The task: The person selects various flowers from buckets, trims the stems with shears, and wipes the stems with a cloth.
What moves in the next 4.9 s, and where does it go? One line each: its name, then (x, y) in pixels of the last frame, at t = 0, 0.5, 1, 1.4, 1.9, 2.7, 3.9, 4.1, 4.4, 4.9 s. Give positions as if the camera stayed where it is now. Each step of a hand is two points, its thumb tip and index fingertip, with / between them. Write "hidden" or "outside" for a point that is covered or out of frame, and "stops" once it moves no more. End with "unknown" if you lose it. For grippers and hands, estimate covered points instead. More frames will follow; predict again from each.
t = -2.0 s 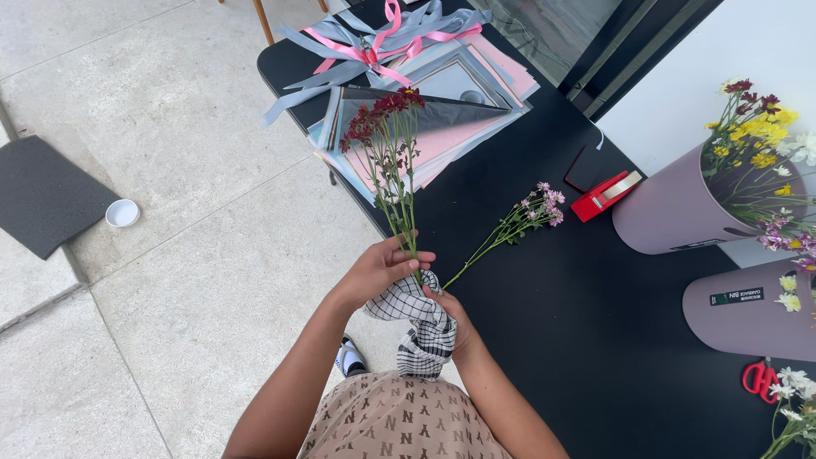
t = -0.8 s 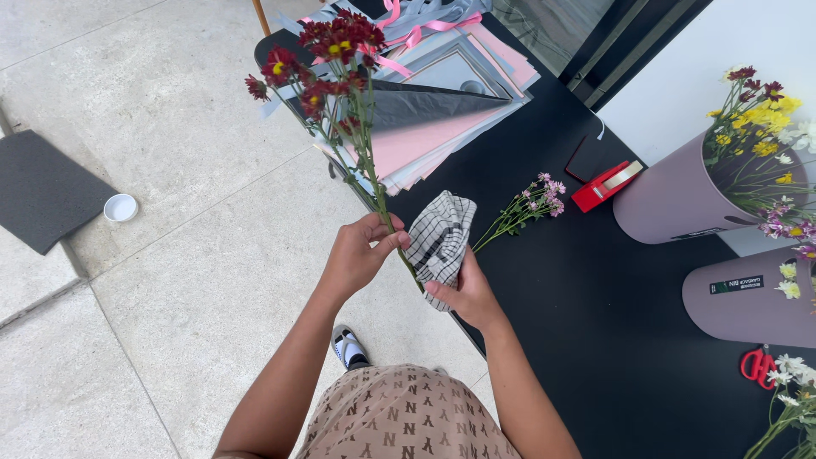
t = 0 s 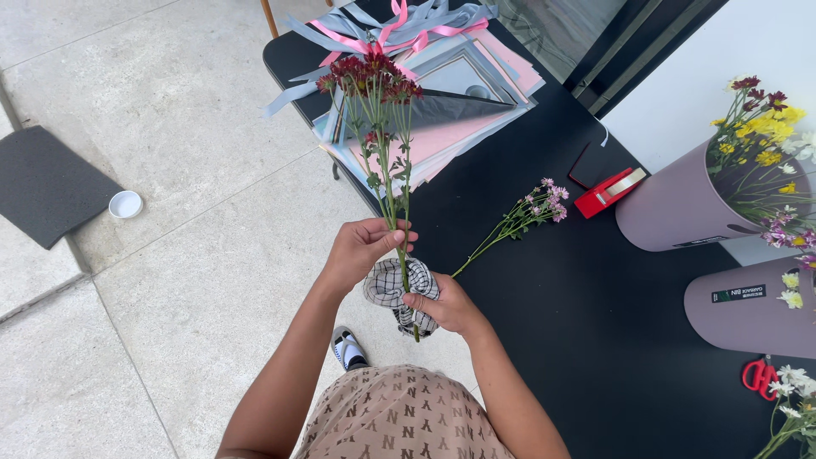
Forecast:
dark red chrysanthemum stem: (388, 172) (385, 157) (324, 159) (358, 154) (383, 156) (350, 170) (314, 153) (345, 150) (381, 149) (418, 176)
black and white checkered cloth: (403, 292) (436, 236) (429, 249) (422, 233) (416, 241) (414, 323) (397, 299) (409, 305) (424, 321) (461, 355)
left hand: (404, 234)/(410, 225) (421, 238)/(421, 227) (385, 217)/(386, 209) (400, 228)/(401, 220) (406, 234)/(409, 228) (386, 227)/(395, 221) (362, 211)/(363, 206) (391, 218)/(389, 209) (437, 255)/(440, 247) (471, 276)/(466, 268)
right hand: (398, 292)/(411, 297) (425, 252)/(425, 239) (422, 268)/(430, 259) (400, 265)/(412, 264) (418, 255)/(409, 273) (444, 280)/(409, 277) (382, 289)/(396, 265) (400, 288)/(411, 269) (430, 297)/(423, 279) (463, 331)/(451, 314)

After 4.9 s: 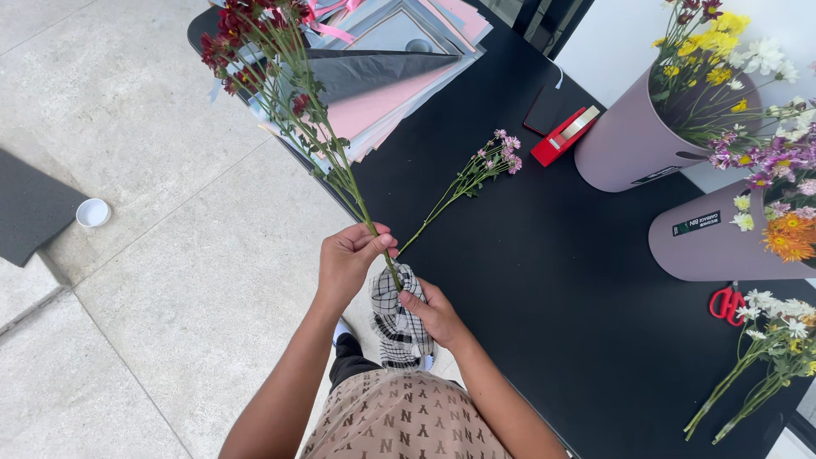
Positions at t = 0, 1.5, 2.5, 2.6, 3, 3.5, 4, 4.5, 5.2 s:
dark red chrysanthemum stem: (325, 138) (301, 175) (261, 83) (267, 79) (267, 76) (251, 82) (227, 93) (254, 93) (267, 91)
black and white checkered cloth: (400, 317) (444, 269) (309, 232) (322, 218) (327, 226) (338, 265) (334, 270) (324, 267) (337, 240)
left hand: (390, 235)/(388, 229) (351, 227)/(363, 226) (285, 145)/(301, 151) (286, 140)/(301, 145) (279, 128)/(296, 133) (263, 124)/(279, 126) (247, 134)/(263, 136) (282, 170)/(291, 159) (297, 175)/(301, 169)
right hand: (400, 293)/(389, 278) (473, 250)/(443, 241) (317, 201)/(318, 216) (325, 205)/(331, 226) (332, 215)/(335, 234) (354, 238)/(351, 237) (351, 240)/(349, 239) (339, 231)/(341, 230) (334, 235)/(343, 251)

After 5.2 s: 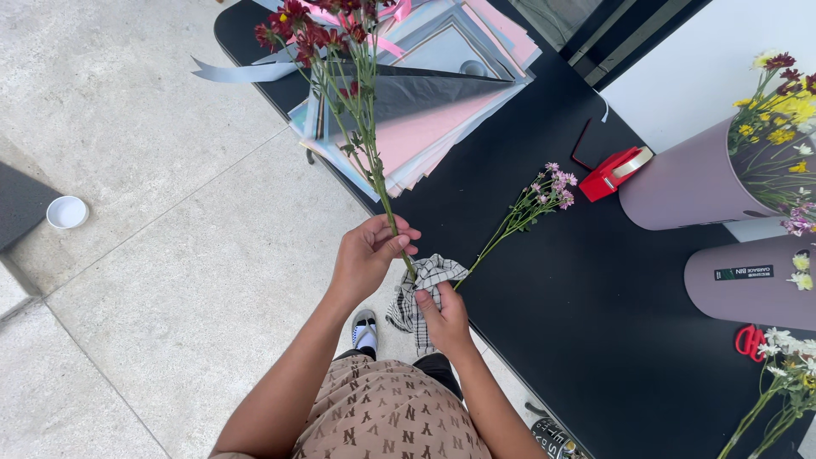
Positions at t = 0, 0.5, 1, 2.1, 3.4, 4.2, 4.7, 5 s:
dark red chrysanthemum stem: (365, 134) (384, 141) (358, 132) (339, 144) (373, 134) (382, 148) (391, 152) (394, 158)
black and white checkered cloth: (422, 293) (408, 325) (453, 272) (432, 287) (466, 268) (424, 280) (445, 252) (436, 263)
left hand: (407, 236)/(408, 227) (416, 244)/(417, 241) (414, 232)/(410, 229) (417, 243)/(412, 238) (413, 230)/(400, 229) (420, 235)/(420, 229) stops
right hand: (421, 289)/(427, 303) (428, 289)/(415, 282) (457, 279)/(450, 269) (435, 283)/(439, 305) (476, 269)/(474, 293) (428, 271)/(431, 288) (415, 261)/(426, 244) (427, 254)/(432, 283)

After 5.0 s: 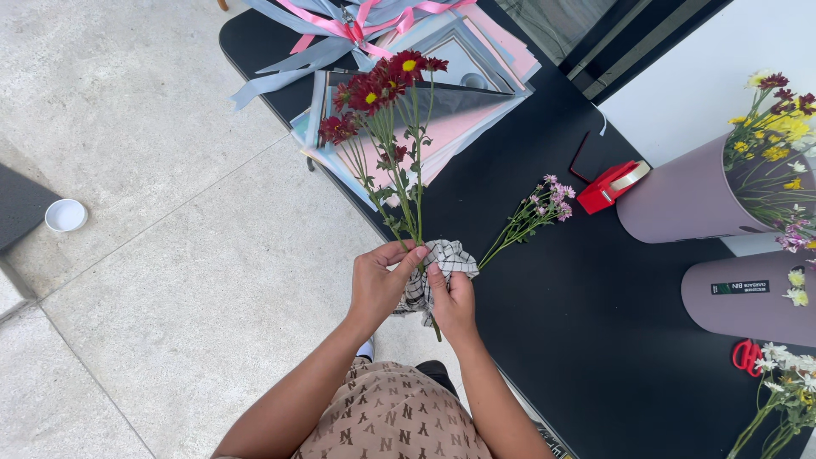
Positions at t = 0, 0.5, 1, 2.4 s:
dark red chrysanthemum stem: (398, 168) (397, 173) (344, 161) (308, 150)
black and white checkered cloth: (437, 273) (421, 295) (419, 340) (421, 303)
left hand: (425, 248)/(421, 244) (429, 252)/(428, 246) (397, 235)/(397, 226) (400, 247)/(387, 219)
right hand: (428, 263)/(433, 292) (431, 264)/(438, 283) (427, 300)/(417, 297) (421, 312)/(425, 292)

